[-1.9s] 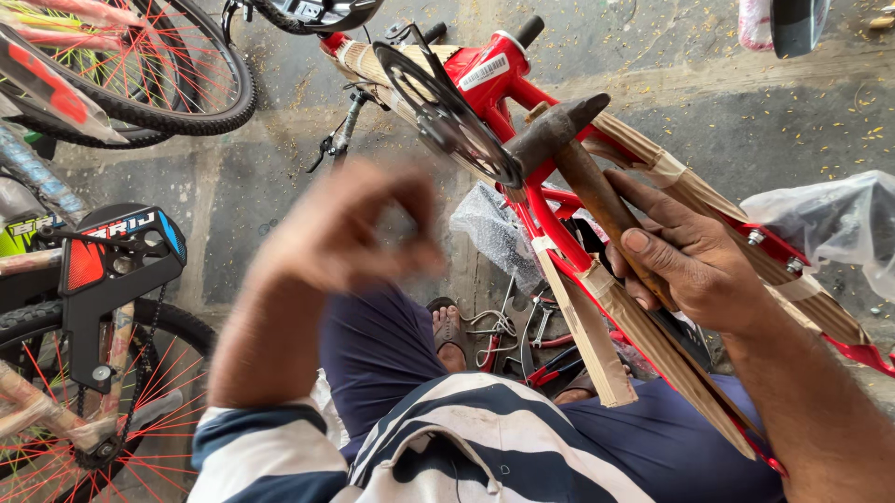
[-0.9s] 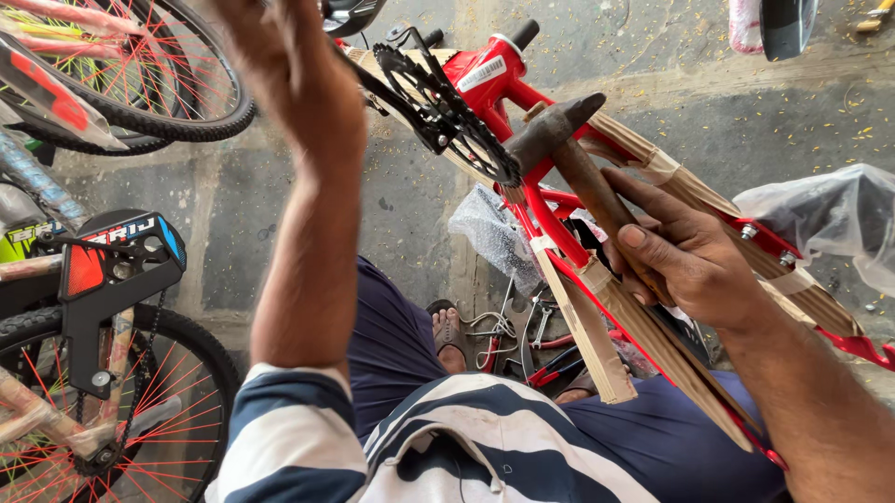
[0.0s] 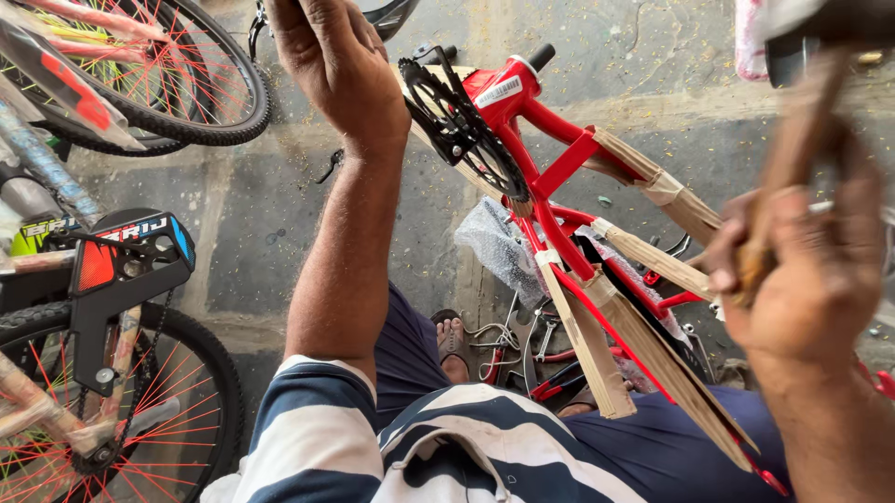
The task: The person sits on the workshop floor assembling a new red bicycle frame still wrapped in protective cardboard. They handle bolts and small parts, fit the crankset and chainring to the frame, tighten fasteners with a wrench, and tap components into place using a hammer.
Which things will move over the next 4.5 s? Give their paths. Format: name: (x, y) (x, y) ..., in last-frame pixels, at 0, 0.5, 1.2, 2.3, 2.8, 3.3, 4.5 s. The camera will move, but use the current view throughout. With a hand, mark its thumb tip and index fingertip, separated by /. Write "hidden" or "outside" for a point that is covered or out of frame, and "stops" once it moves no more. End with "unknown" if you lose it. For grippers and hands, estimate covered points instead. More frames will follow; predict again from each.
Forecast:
hammer with wooden handle: (800, 126) (596, 191) (593, 197) (590, 194) (589, 195) (591, 193) (748, 139)
left hand: outside (338, 25)/outside (341, 87)/(373, 78) (484, 264)/(505, 267) (438, 182)/(439, 169) (391, 132)/(398, 112) (462, 212)/(491, 231)
right hand: (791, 196)/(816, 134) (642, 258)/(626, 197) (636, 259)/(613, 203) (632, 256)/(609, 200) (632, 256)/(609, 201) (634, 256)/(612, 201) (731, 220)/(742, 160)

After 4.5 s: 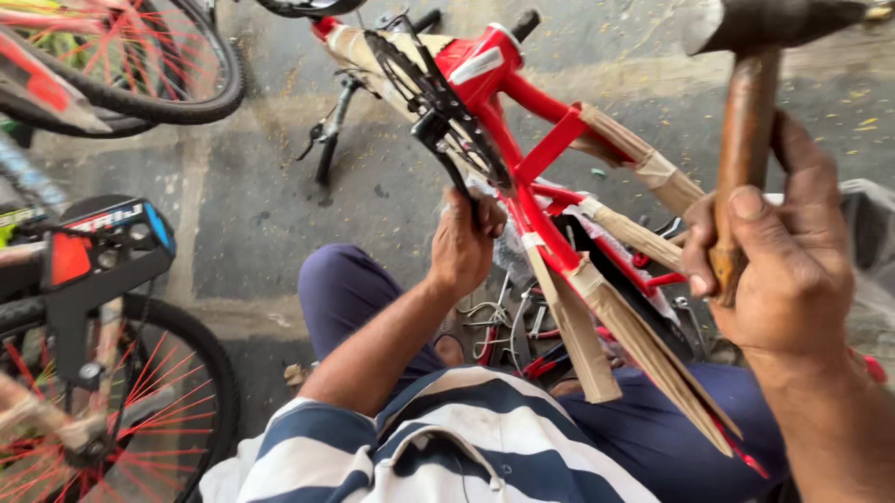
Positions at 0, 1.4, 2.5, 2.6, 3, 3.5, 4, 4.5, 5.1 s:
hammer with wooden handle: (748, 119) (571, 174) (570, 175) (569, 176) (590, 174) (564, 202) (709, 127) (567, 179) (563, 180)
left hand: (446, 195)/(477, 214) (301, 82)/(308, 24) (425, 288)/(489, 245) (341, 257)/(425, 178) outside outside outside (283, 12)/outside outside
right hand: (727, 208)/(740, 141) (616, 242)/(593, 182) (613, 243)/(592, 183) (615, 244)/(593, 184) (627, 252)/(612, 184) (661, 229)/(668, 160) (704, 219)/(728, 139) (611, 246)/(595, 182) (606, 244)/(587, 185)

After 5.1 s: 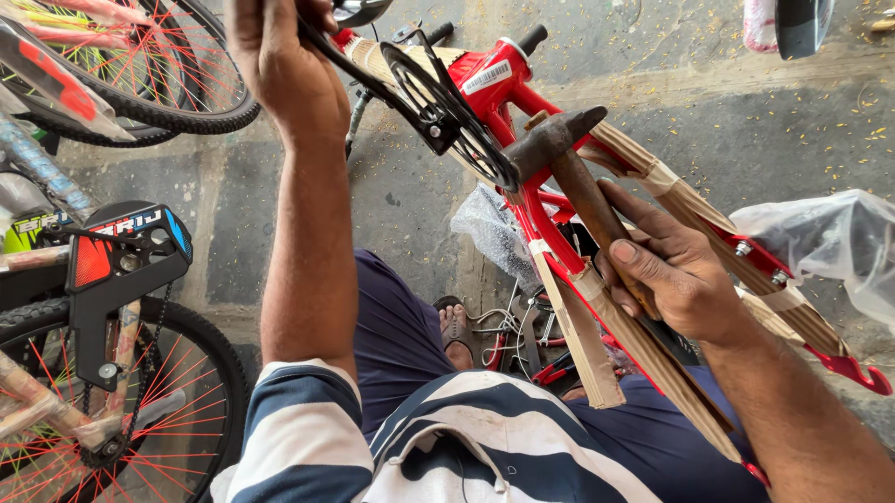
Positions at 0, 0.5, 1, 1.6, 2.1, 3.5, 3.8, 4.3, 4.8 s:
hammer with wooden handle: (579, 186) (577, 185) (579, 184) (580, 184) (579, 186) (814, 130) (704, 130) (575, 194) (577, 198)
left hand: outside (454, 220)/(487, 210) (390, 166)/(418, 117) (465, 267)/(509, 243) (453, 192)/(459, 187) (452, 197)/(479, 206) (451, 193)/(477, 205) (466, 216)/(486, 206) (489, 348)/(534, 265)
right hand: (622, 250)/(603, 191) (620, 251)/(602, 190) (620, 249)/(603, 190) (620, 249)/(603, 189) (621, 252)/(603, 191) (724, 240)/(703, 202) (687, 208)/(704, 142) (618, 259)/(601, 197) (619, 264)/(603, 202)

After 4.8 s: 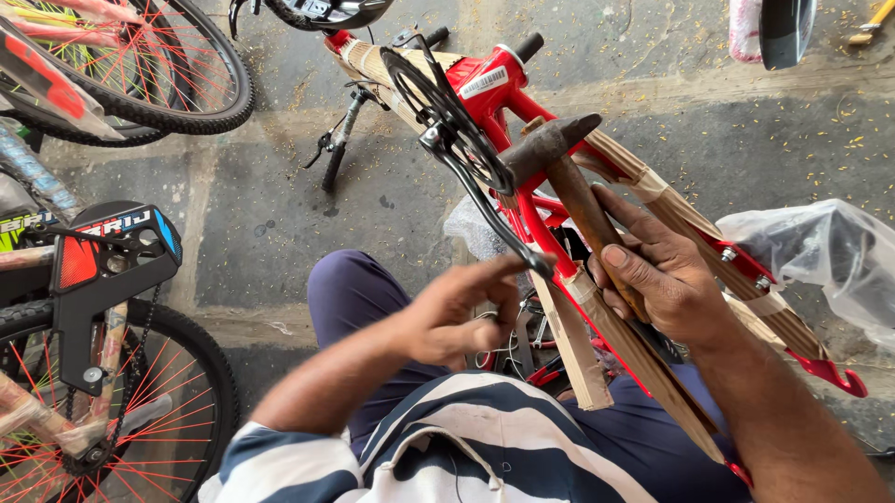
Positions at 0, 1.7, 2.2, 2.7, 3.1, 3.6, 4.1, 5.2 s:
hammer with wooden handle: (573, 191) (569, 189) (571, 192) (579, 185) (747, 138) (800, 121) (615, 176) (562, 200)
left hand: (489, 336)/(531, 256) (234, 151)/(369, 149) (422, 306)/(498, 253) (386, 30)/outside outside outside outside/(316, 13) (328, 63)/(351, 64)
right hand: (614, 255)/(598, 196) (608, 253)/(593, 194) (610, 253)/(595, 194) (618, 257)/(606, 194) (738, 219)/(756, 156) (731, 200)/(793, 118) (636, 251)/(644, 172) (596, 266)/(585, 205)

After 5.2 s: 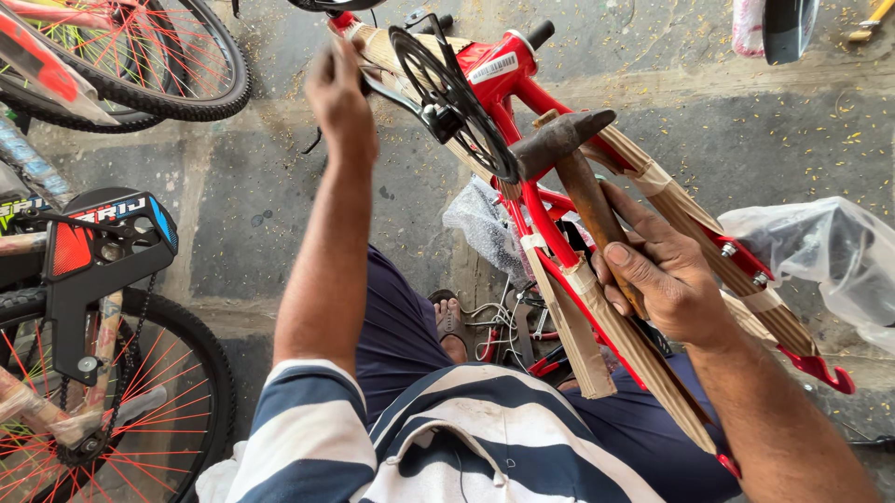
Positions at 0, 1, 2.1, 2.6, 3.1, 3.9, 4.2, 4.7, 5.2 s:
hammer with wooden handle: (582, 186) (560, 181) (530, 178) (515, 175) (507, 172) (530, 140) (462, 165) (449, 165) (460, 165)
black crankset with chainring: (450, 109) (440, 113) (422, 112) (407, 111) (405, 112) (390, 111) (379, 113) (344, 114) (372, 110)
left hand: (340, 46)/(362, 47) (427, 187)/(431, 181) (386, 140)/(395, 139) (336, 102)/(334, 68) (410, 177)/(435, 197) (401, 182)/(425, 203) (400, 201)/(427, 196) (384, 263)/(422, 218) (308, 104)/(277, 41)
right hand: (616, 252)/(603, 192) (591, 243)/(582, 186) (555, 235)/(547, 181) (539, 232)/(534, 180) (530, 228)/(526, 178) (529, 193)/(548, 142) (482, 213)/(479, 168) stops

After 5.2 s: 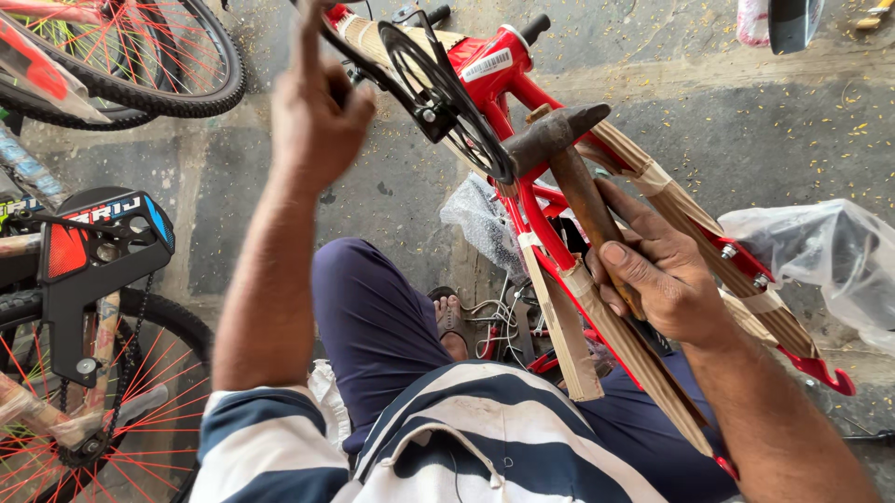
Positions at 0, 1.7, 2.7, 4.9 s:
black crankset with chainring: (443, 105) (457, 101) (398, 100) (447, 86)
left hand: (360, 97)/(323, 9) (434, 164)/(433, 138) (410, 169)/(420, 166) (320, 33)/outside
right hand: (610, 251)/(597, 188) (623, 257)/(612, 195) (626, 458)/(634, 447) outside

